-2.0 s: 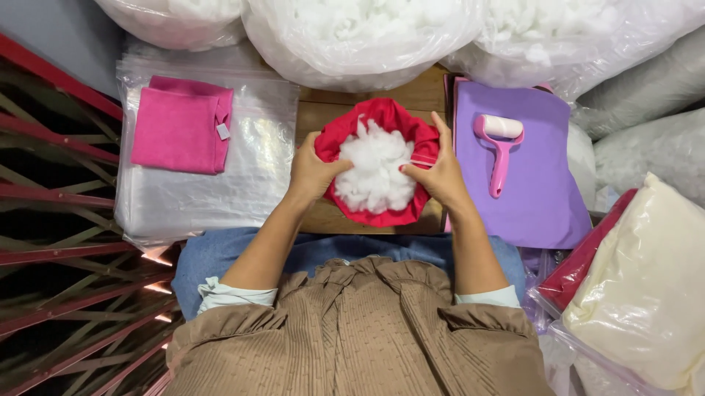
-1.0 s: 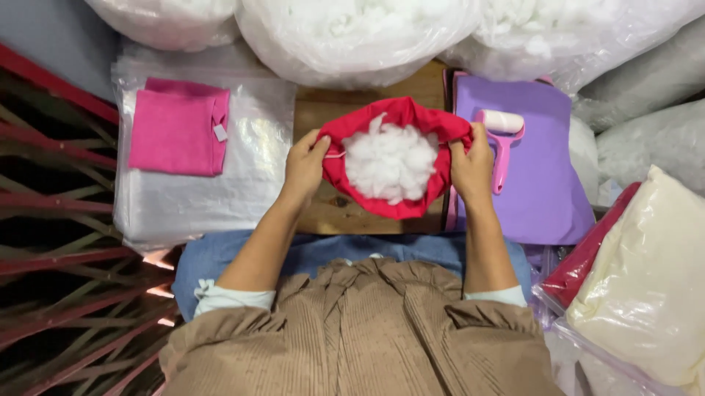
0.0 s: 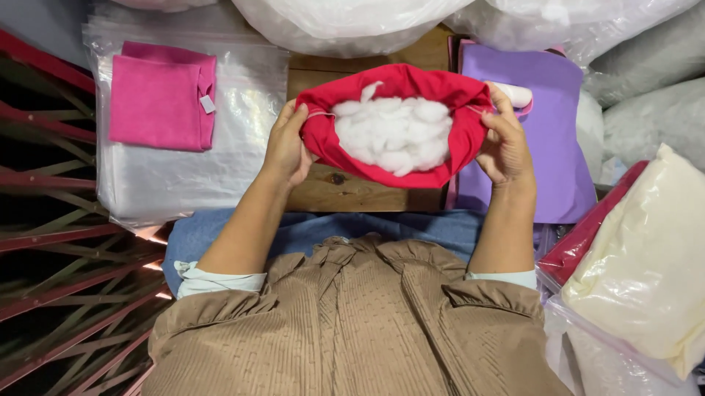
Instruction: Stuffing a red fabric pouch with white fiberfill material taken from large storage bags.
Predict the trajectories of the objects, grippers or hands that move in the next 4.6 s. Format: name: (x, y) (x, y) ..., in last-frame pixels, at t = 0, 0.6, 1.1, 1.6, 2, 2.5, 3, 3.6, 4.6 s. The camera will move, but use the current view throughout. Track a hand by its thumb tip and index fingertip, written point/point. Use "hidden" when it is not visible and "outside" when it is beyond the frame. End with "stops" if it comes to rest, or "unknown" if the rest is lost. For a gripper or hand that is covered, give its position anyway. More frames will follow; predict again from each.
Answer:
red fabric pouch: (394, 126) (388, 120) (381, 151) (388, 127) (387, 131) (379, 137) (382, 139) (366, 140) (367, 135)
left hand: (305, 109)/(310, 102) (318, 131)/(312, 102) (340, 148)/(326, 134) (317, 120)/(322, 111) (312, 130)/(311, 113) (314, 140)/(317, 118) (315, 160)/(321, 109) (312, 140)/(318, 114) (355, 155)/(355, 126)
right hand: (479, 117)/(488, 92) (456, 125)/(464, 99) (416, 159)/(427, 120) (464, 115)/(460, 111) (454, 112)/(461, 101) (438, 134)/(435, 116) (432, 153)/(429, 111) (416, 141)/(414, 94) (361, 146)/(364, 117)

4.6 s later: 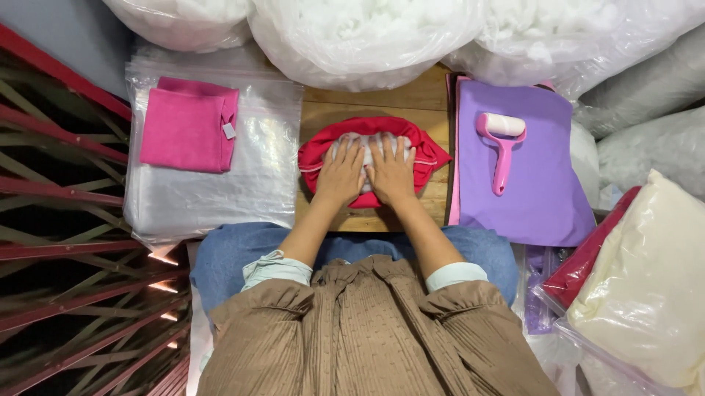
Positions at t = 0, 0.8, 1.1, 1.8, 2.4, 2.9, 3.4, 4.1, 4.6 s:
clump of white fiberfill: hidden hidden (380, 30) (409, 14) (425, 0) (373, 149) (375, 145) (370, 155) (381, 151)
left hand: (363, 176)/(363, 149) (360, 51)/outside (352, 43)/(361, 40) (380, 17)/outside (405, 9)/(400, 9) (352, 159)/(354, 145) (354, 148)/(359, 135) (356, 164)/(361, 153) (356, 164)/(369, 144)
right hand: (369, 167)/(372, 141) (385, 48)/outside (396, 36)/(385, 23) (406, 36)/outside (443, 6)/outside (391, 146)/(388, 137) (390, 146)/(388, 123) (381, 154)/(381, 140) (398, 149)/(400, 135)

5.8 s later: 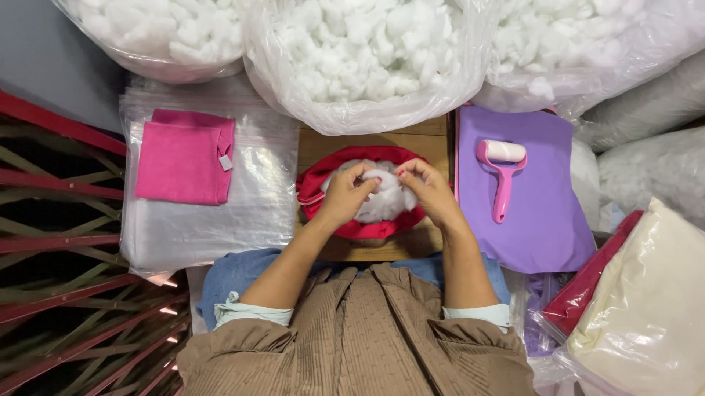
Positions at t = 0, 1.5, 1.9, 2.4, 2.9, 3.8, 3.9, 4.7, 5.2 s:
left hand: (376, 184)/(378, 179) (356, 207)/(358, 194) (350, 223)/(358, 188) (356, 186)/(354, 179) (355, 204)/(358, 176) (374, 206)/(373, 195) (372, 203)/(371, 186) (372, 216)/(371, 175) (394, 66)/(404, 32)
right hand: (400, 176)/(397, 173) (390, 217)/(385, 212) (386, 207)/(389, 170) (381, 202)/(376, 173) (366, 199)/(365, 167) (441, 184)/(443, 161) (417, 187)/(416, 163) (376, 208)/(373, 167) (414, 79)/(430, 29)

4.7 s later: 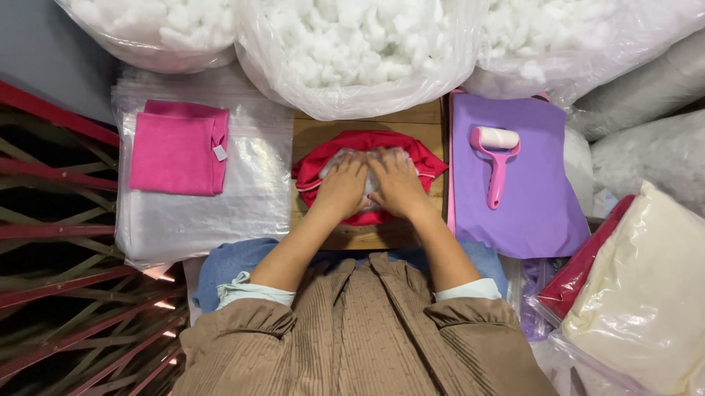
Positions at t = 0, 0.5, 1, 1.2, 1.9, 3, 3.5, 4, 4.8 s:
clump of white fiberfill: hidden (409, 21) (432, 7) (416, 77) (376, 167) (368, 172) (368, 174) (363, 174) hidden
left hand: (368, 202)/(366, 161) (385, 48)/(394, 12) (406, 13)/outside (383, 104)/(375, 64) (364, 165)/(367, 150) (353, 179)/(356, 135) (353, 167)/(363, 136) (345, 189)/(345, 168) (345, 191)/(347, 187)
right hand: (372, 194)/(367, 153) (407, 61)/(420, 9) (450, 8)/outside (440, 84)/(440, 61) (398, 163)/(391, 151) (375, 185)/(368, 153) (374, 181)/(370, 159) (382, 169)/(379, 160) (364, 192)/(366, 188)

